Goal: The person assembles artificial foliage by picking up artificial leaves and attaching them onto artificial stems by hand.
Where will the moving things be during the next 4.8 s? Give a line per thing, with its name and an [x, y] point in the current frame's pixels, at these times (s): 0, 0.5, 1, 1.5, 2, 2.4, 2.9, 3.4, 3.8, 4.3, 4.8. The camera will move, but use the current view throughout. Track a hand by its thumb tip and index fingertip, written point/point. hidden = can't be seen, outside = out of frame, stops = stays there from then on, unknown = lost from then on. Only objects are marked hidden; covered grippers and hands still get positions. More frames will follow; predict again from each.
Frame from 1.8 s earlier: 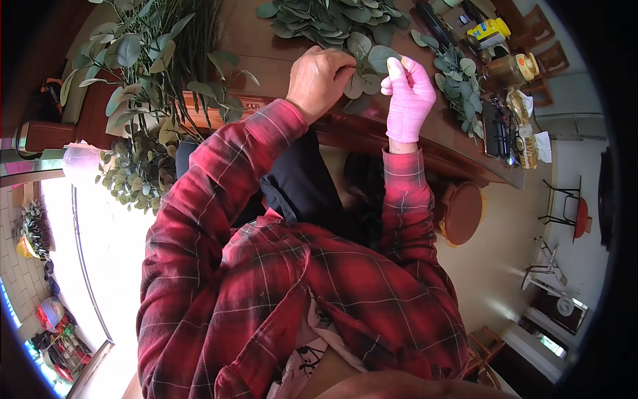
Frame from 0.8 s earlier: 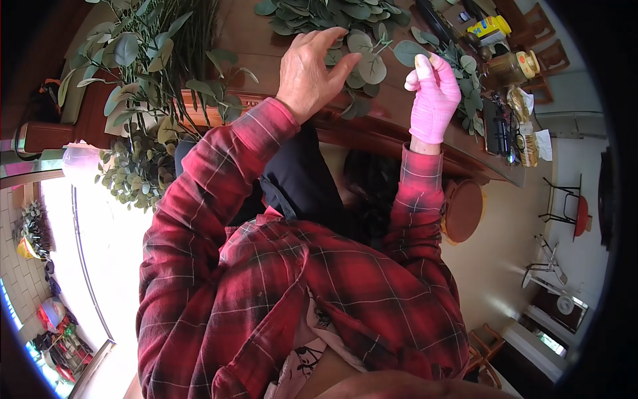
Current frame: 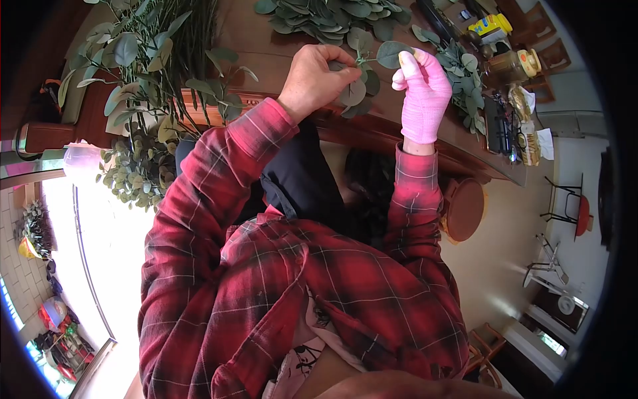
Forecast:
small green artificial leaf sprig: [373, 58] [389, 48] [407, 50] [376, 84] [316, 151] [307, 170] [288, 150] [266, 136] [264, 134] [259, 134] [238, 141]
grey-green artificial leaf cluster: [359, 86] [359, 84] [347, 71] stops
left hand: [357, 73]/[353, 70] [346, 71]/[341, 69] [343, 60]/[337, 44] [332, 70]/[339, 67] [305, 142]/[313, 144] [296, 162]/[306, 164] [275, 145]/[282, 146] [245, 141]/[253, 145] [249, 141]/[254, 155] [246, 149]/[255, 159] [230, 159]/[240, 163]
right hand: [405, 57]/[406, 52] [423, 57]/[427, 55] [441, 70]/[443, 68] [414, 90]/[413, 85] [368, 123]/[366, 118] [362, 102]/[362, 96] [384, 85]/[384, 77] [297, 146]/[300, 135] [264, 152]/[266, 133] [258, 151]/[261, 143] [248, 157]/[245, 150]

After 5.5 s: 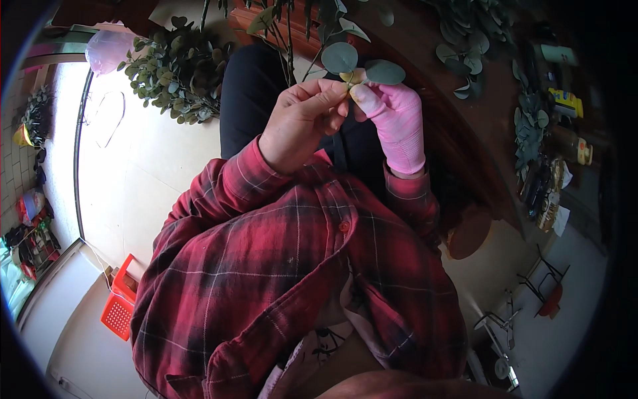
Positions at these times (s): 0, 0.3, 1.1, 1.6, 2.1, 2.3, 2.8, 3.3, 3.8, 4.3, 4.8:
small green artificial leaf sprig: [359, 68] [363, 72] [359, 75] [349, 55] [319, 29] [312, 30] [310, 39] [307, 41] [314, 38] [314, 41] [319, 45]
branched artificial stem with leaves: [289, 55] [289, 55] [291, 57] [285, 61] [293, 62] [295, 66] [304, 70] [305, 72] [306, 73] [308, 74] [315, 77]
left hand: [336, 87]/[345, 96] [339, 90]/[346, 99] [292, 81]/[285, 78] [281, 84]/[268, 58] [284, 91]/[274, 70] [289, 95]/[286, 81] [295, 99]/[298, 87] [296, 103]/[300, 88] [298, 101]/[303, 89] [301, 102]/[306, 90] [308, 111]/[300, 91]
right hand: [357, 88]/[352, 85] [354, 91]/[351, 86] [352, 93]/[352, 94] [332, 83]/[330, 75] [306, 56]/[302, 53] [305, 56]/[300, 55] [307, 59]/[303, 62] [304, 61]/[302, 67] [312, 56]/[306, 65] [311, 63]/[309, 73] [322, 69]/[314, 70]

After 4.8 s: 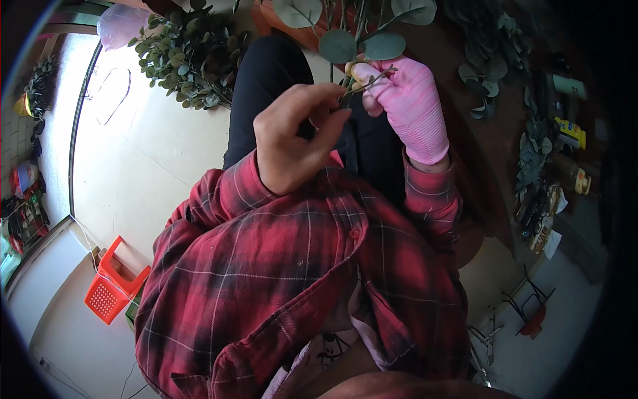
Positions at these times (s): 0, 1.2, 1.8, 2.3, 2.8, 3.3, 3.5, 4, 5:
small green artificial leaf sprig: [360, 48] [370, 48] [366, 56] [359, 64] [345, 50] hidden hidden hidden hidden
branched artificial stem with leaves: [341, 78] [342, 83] [344, 83] [343, 87] [340, 72] [346, 64] [347, 66] [337, 56] [343, 33]
left hand: [339, 112]/[336, 91] [343, 97]/[344, 107] [346, 94]/[347, 110] [344, 99]/[346, 112] [337, 94]/[337, 82] [331, 85]/[344, 77] [329, 84]/[343, 78] [347, 94]/[347, 88] [354, 61]/[350, 59]
right hand: [360, 72]/[350, 72] [369, 72]/[359, 65] [363, 77]/[356, 72] [363, 82]/[354, 79] [390, 75]/[381, 67] [354, 132]/[338, 137] [346, 132]/[326, 134] [337, 136]/[340, 148] [474, 34]/[479, 29]

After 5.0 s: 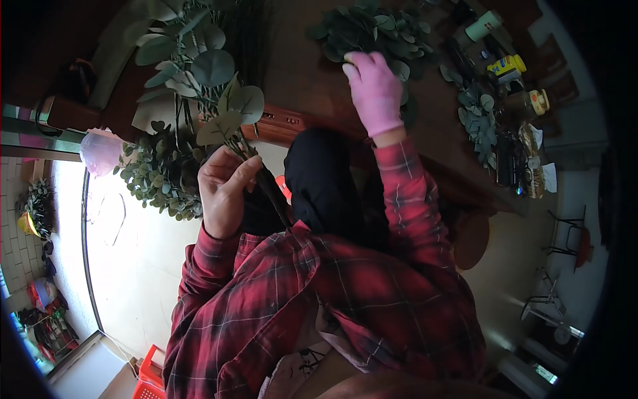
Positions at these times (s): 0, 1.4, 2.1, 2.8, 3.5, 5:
branched artificial stem with leaves: [239, 145] [245, 144] [247, 150] [249, 150] [257, 156] [262, 158]
single round artificial leaf: hidden [299, 147] [279, 151] [278, 149] [302, 115] [280, 118]
left hand: [255, 160]/[252, 160] [258, 155]/[261, 148] [259, 156]/[265, 150] [261, 159]/[268, 150] [270, 166]/[276, 161] [276, 168]/[281, 167]
right hand: [347, 68]/[350, 60] [298, 120]/[286, 112] [297, 139]/[291, 126] [299, 141]/[293, 131] [296, 133]/[291, 134] [271, 140]/[272, 142]

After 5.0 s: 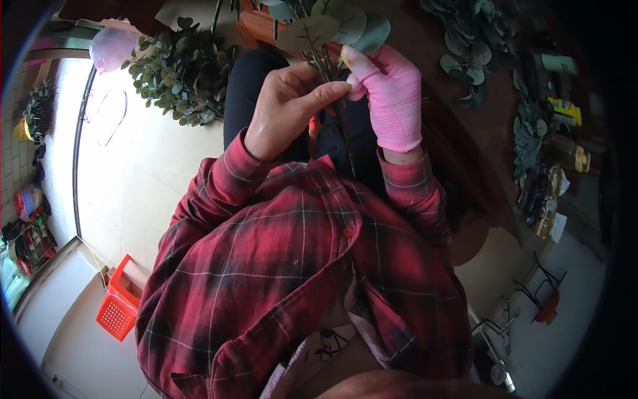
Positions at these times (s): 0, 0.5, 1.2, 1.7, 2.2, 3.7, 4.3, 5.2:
single round artificial leaf: [371, 33] [370, 34] [370, 38] [371, 39] [367, 46] [369, 53] [357, 45] [371, 52]
left hand: [344, 87]/[345, 88] [343, 87]/[346, 85] [340, 90]/[340, 91] [340, 88]/[341, 91] [341, 91]/[341, 94] [332, 102]/[328, 111] [320, 94]/[329, 98] [322, 94]/[332, 99]
right hand: [349, 53]/[347, 56] [349, 54]/[344, 52] [346, 63]/[341, 55] [347, 62]/[343, 58] [345, 68]/[340, 61] [344, 82]/[341, 93] [358, 90]/[353, 106] [342, 78]/[333, 77]

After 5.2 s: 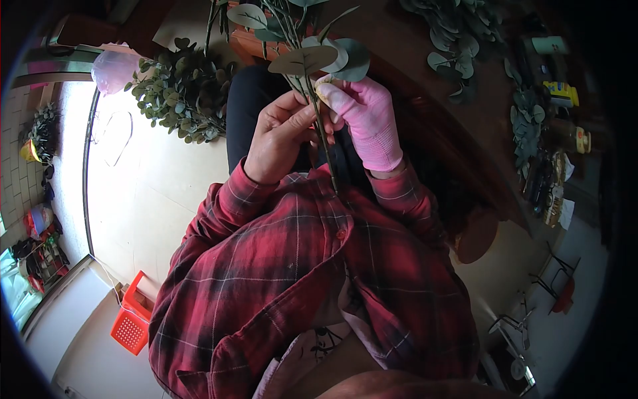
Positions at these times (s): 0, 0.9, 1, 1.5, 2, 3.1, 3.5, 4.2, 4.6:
branched artificial stem with leaves: [308, 85] [308, 84] [308, 84] [309, 83] [310, 85] [343, 87] [371, 90] [330, 65] [316, 54]
single round artificial leaf: [351, 60] [339, 59] [339, 59] [335, 56] hidden hidden hidden hidden hidden
left hand: [310, 105]/[320, 109] [310, 105]/[319, 111] [310, 105]/[318, 112] [310, 103]/[318, 111] [310, 102]/[319, 110] [348, 121]/[342, 118] [348, 126]/[357, 108] [339, 116]/[342, 114] [321, 95]/[322, 98]
right hand: [327, 89]/[319, 89] [324, 87]/[317, 93] [323, 87]/[317, 93] [325, 87]/[320, 92] [327, 86]/[320, 91] [341, 177]/[339, 169] [357, 170]/[349, 164] [339, 164]/[326, 164] [414, 10]/[414, 3]

